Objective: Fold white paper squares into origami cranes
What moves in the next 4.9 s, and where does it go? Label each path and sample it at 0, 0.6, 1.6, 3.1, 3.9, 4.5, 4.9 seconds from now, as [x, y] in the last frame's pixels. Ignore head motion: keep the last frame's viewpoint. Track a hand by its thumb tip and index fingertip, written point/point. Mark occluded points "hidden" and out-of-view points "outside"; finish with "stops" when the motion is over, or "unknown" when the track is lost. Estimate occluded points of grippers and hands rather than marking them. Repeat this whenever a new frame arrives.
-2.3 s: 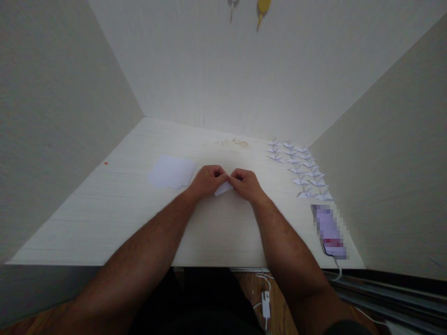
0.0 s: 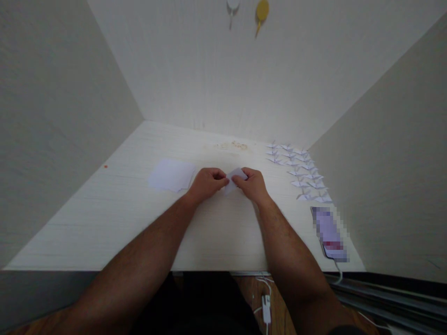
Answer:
folded white origami paper: [235, 180] [233, 182] [227, 186] [229, 182] stops
right hand: [233, 177]/[234, 180] [233, 179]/[232, 181] [233, 182]/[229, 180] [233, 181]/[231, 171] [237, 170]/[237, 175] [239, 169]/[236, 167] [237, 169]/[236, 172]

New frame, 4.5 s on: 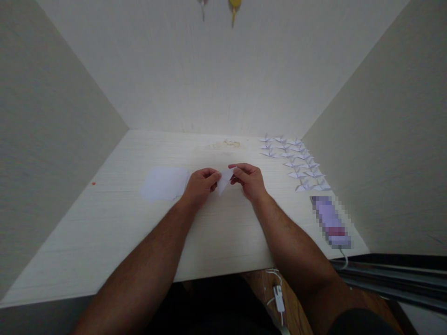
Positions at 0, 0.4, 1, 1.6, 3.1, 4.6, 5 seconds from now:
left hand: [222, 174]/[219, 179] [222, 175]/[219, 180] [227, 177]/[221, 181] [228, 181]/[222, 187] [223, 179]/[221, 182] [218, 179]/[222, 165] [229, 185]/[228, 168]
right hand: [233, 169]/[230, 167] [230, 169]/[230, 172] [226, 172]/[227, 175] [226, 176]/[227, 179] stops

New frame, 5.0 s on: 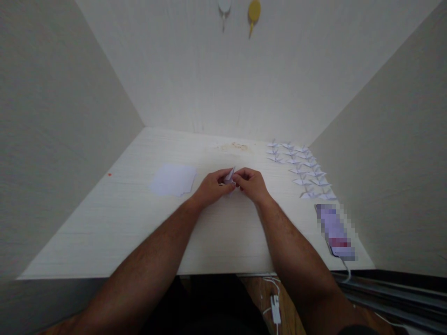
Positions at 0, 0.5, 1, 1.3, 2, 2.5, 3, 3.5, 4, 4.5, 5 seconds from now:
left hand: [236, 187]/[235, 170] [234, 187]/[236, 171] [235, 186]/[236, 172] [235, 186]/[236, 171] [234, 186]/[236, 175] [228, 185]/[235, 177] [229, 179]/[233, 174] [229, 177]/[231, 176] [230, 176]/[231, 174] [225, 173]/[225, 171] [234, 181]/[231, 171]

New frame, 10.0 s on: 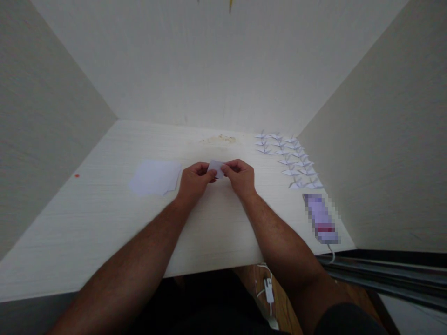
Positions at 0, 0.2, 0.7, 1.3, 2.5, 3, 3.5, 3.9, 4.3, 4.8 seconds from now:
left hand: [219, 171]/[216, 171] [220, 171]/[217, 173] [220, 170]/[217, 174] [220, 169]/[217, 171] [215, 169]/[212, 175] [210, 164]/[206, 171] [205, 163]/[203, 168] [204, 163]/[203, 169] [210, 167]/[204, 177] [210, 165]/[206, 176]
right hand: [221, 165]/[224, 167] [221, 166]/[223, 167] [221, 166]/[226, 163] [221, 167]/[224, 166] [220, 169]/[224, 173] [219, 171]/[223, 176] stops

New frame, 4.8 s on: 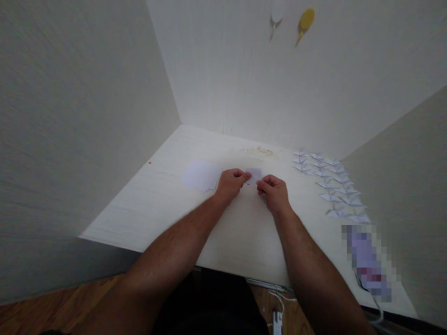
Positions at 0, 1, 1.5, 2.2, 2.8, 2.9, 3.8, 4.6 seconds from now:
folded white origami paper: [254, 177] [251, 179] [249, 184] [248, 189] [249, 188] [250, 188] [256, 179] [249, 173]
left hand: [252, 173]/[246, 182] [251, 174]/[247, 181] [250, 175]/[248, 179] [252, 180]/[251, 182] [249, 181]/[248, 185] [249, 180]/[248, 184] [256, 185]/[250, 187] [252, 178]/[249, 176]
right hand: [257, 182]/[261, 186] [255, 184]/[259, 188] [252, 187]/[257, 192] [252, 191]/[256, 195] [255, 190]/[260, 193] [256, 189]/[260, 192] [259, 178]/[261, 183] [261, 177]/[264, 178]

